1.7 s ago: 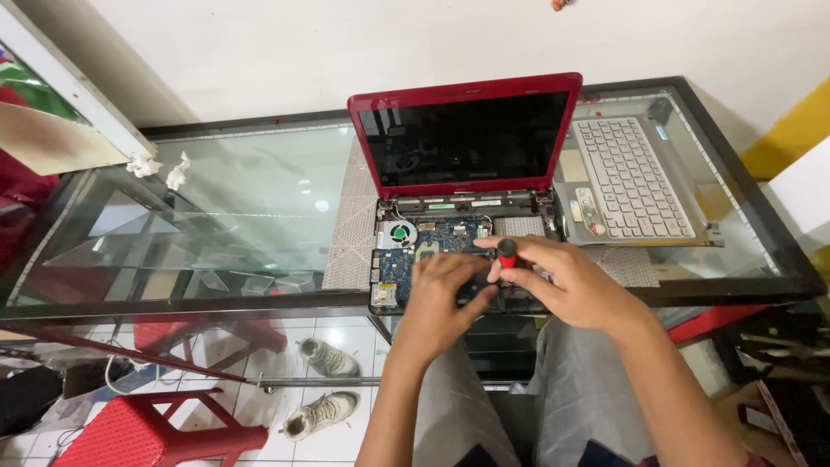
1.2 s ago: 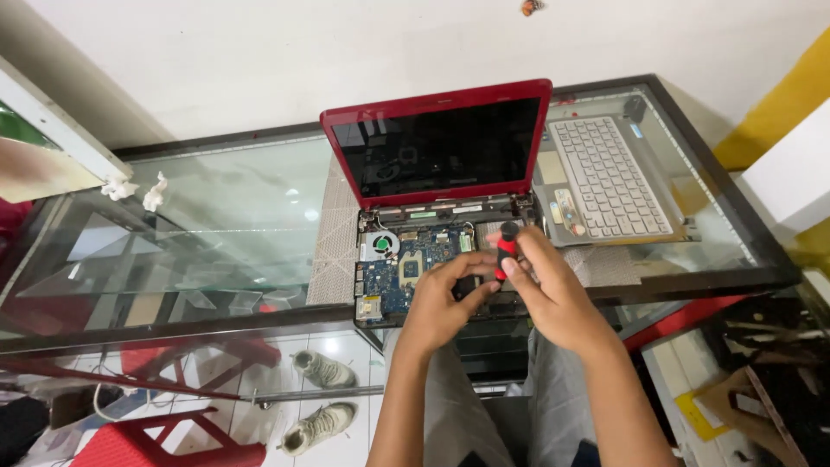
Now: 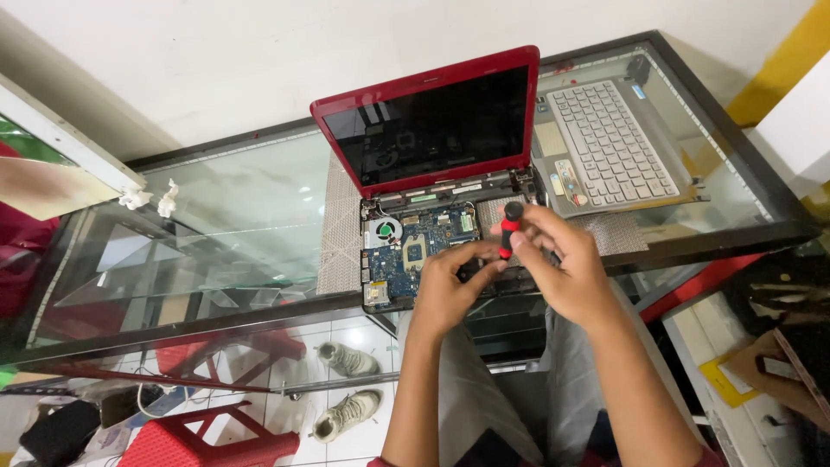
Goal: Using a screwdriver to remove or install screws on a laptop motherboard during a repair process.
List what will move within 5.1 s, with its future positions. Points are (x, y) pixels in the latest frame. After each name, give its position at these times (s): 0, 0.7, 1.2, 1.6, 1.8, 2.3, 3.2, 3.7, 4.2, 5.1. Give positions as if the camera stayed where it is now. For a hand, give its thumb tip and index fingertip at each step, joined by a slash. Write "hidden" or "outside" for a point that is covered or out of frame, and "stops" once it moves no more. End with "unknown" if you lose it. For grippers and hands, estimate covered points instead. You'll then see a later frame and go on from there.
red and black screwdriver: (510, 232) (505, 234) (509, 229) (510, 240) (505, 237) (507, 235) (505, 229) (489, 240) (501, 233) (507, 229)
left hand: (507, 267)/(506, 249) (504, 265)/(500, 245) (501, 267)/(503, 250) (508, 275)/(498, 257) (514, 272)/(507, 258) (509, 275)/(500, 260) (506, 271)/(502, 259) (509, 274)/(500, 267) (503, 273)/(500, 266) (502, 272)/(499, 259)
right hand: (509, 237)/(499, 209) (509, 245)/(505, 225) (512, 240)/(515, 214) (498, 253)/(500, 225) (503, 255)/(514, 214) (499, 253)/(504, 232) (508, 243)/(512, 219) (488, 260)/(495, 233) (498, 254)/(506, 230) (505, 247)/(508, 227)

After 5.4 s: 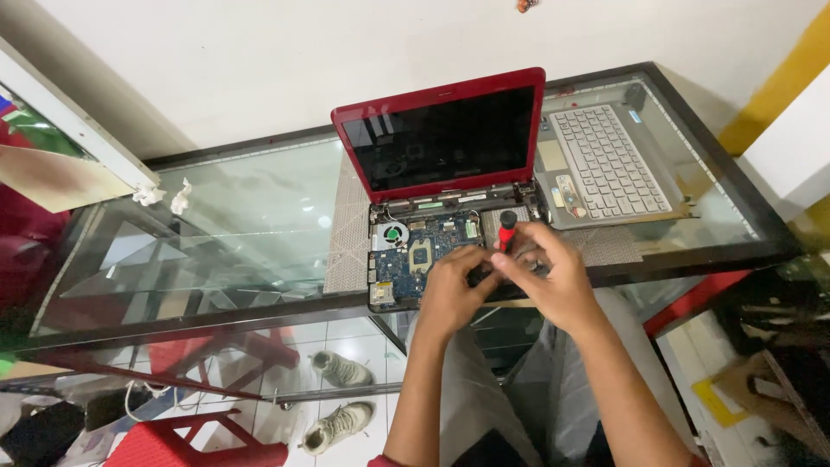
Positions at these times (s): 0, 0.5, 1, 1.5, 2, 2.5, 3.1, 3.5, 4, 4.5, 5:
red and black screwdriver: (506, 236) (509, 232) (535, 223) (528, 232) (522, 239) (527, 243) (527, 242) (532, 239) (528, 240) stops
left hand: (505, 279)/(501, 266) (502, 276)/(505, 261) (505, 273)/(502, 260) (497, 258)/(502, 251) (522, 275)/(517, 247) (526, 279)/(520, 260) (524, 282)/(523, 262) (528, 282)/(523, 264) (522, 284)/(521, 268) (529, 283)/(525, 261) (526, 276)/(525, 254)
right hand: (495, 260)/(503, 233) (510, 247)/(510, 231) (539, 239)/(535, 226) (532, 245)/(525, 232) (529, 251)/(512, 242) (512, 264)/(514, 247) (521, 267)/(523, 242) (519, 266)/(524, 245) (525, 261)/(530, 238) (519, 263)/(524, 241) (514, 261)/(523, 241)

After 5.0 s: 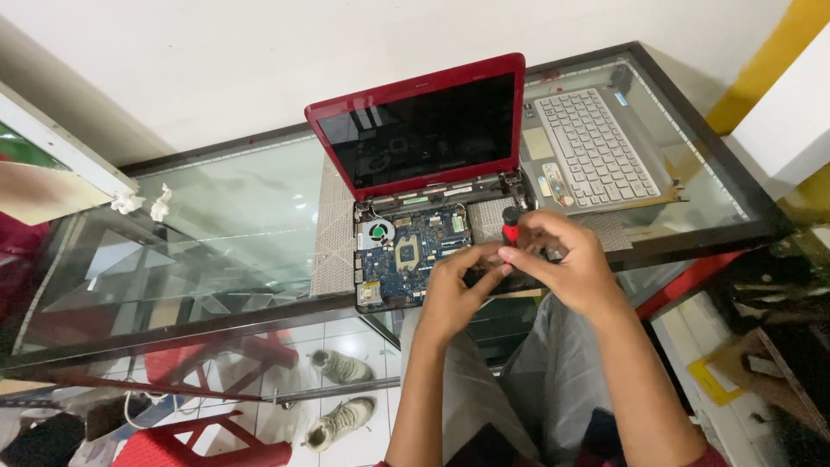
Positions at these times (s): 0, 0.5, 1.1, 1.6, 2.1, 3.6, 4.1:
left hand: (513, 271)/(511, 249) (511, 271)/(510, 248) (517, 279)/(504, 258) (513, 277)/(504, 251) (512, 277)/(502, 242) (510, 274)/(505, 257) (515, 277)/(498, 261)
right hand: (500, 256)/(509, 236) (507, 254)/(511, 232) (502, 264)/(508, 238) (501, 267)/(509, 232) (509, 257)/(514, 210) (500, 263)/(507, 225) (506, 255)/(506, 215)

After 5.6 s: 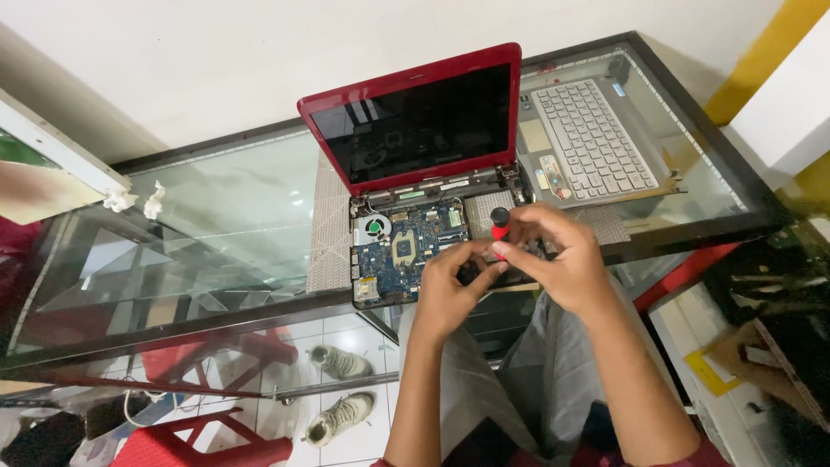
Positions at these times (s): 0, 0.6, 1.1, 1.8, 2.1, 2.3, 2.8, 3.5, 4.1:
red and black screwdriver: (499, 233) (515, 222) (532, 215) (531, 214) (529, 225) (531, 217) (523, 214) (529, 216) (526, 226)
left hand: (507, 269)/(498, 251) (509, 272)/(501, 256) (502, 266)/(500, 256) (516, 242)/(524, 224) (525, 248)/(527, 224) (525, 251)/(527, 222) (525, 255)/(520, 236) (527, 254)/(526, 234) (528, 260)/(522, 243)
right hand: (497, 249)/(503, 220) (507, 238)/(517, 213) (533, 226)/(542, 204) (525, 228)/(542, 205) (535, 241)/(532, 210) (532, 233)/(536, 207) (517, 237)/(526, 199) (536, 223)/(531, 183) (519, 234)/(514, 197)

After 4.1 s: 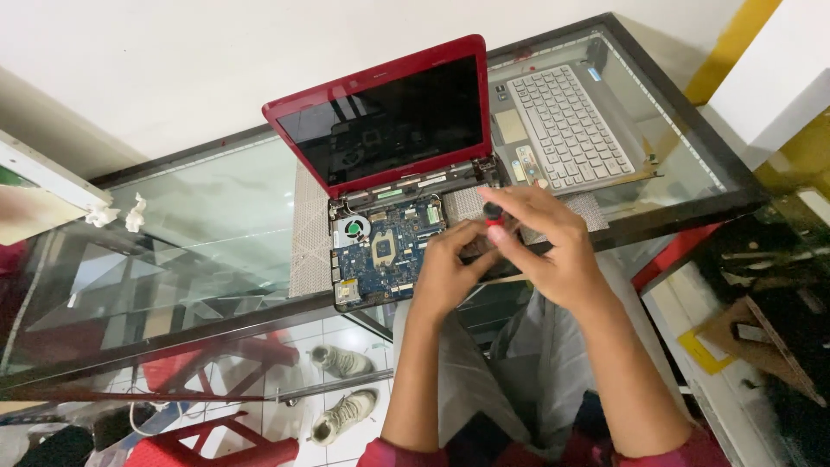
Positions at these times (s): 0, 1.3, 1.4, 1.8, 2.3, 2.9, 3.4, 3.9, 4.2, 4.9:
right hand: (488, 232)/(481, 194) (493, 226)/(495, 203) (499, 223)/(496, 200) (509, 217)/(498, 171) (501, 215)/(500, 171) (496, 219)/(494, 183) stops

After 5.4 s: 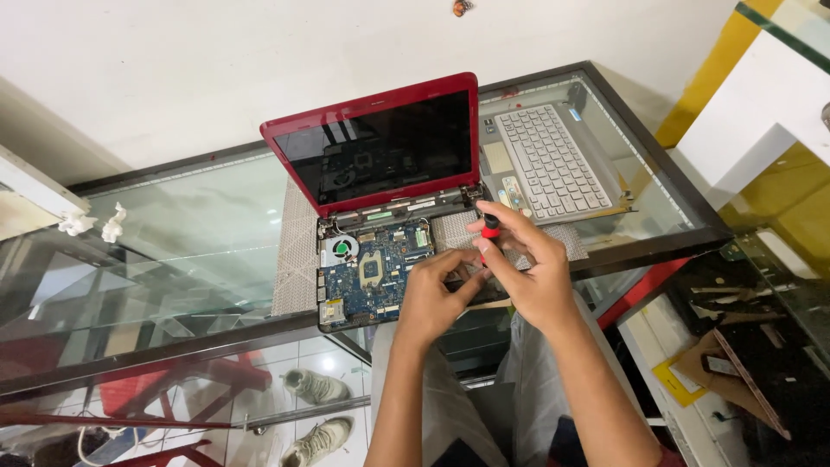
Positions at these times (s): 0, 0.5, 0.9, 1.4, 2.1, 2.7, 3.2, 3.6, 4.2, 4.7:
red and black screwdriver: (489, 235) (486, 236) (487, 238) (487, 236) (484, 240) (487, 241) (484, 238) (489, 238) (512, 229) (506, 231)
right hand: (483, 243)/(480, 201) (478, 246)/(477, 204) (480, 241)/(481, 205) (484, 241)/(481, 202) (480, 245)/(478, 217) (487, 243)/(479, 208) (490, 237)/(480, 203) (485, 239)/(486, 205) (513, 223)/(513, 193) (505, 227)/(504, 197)

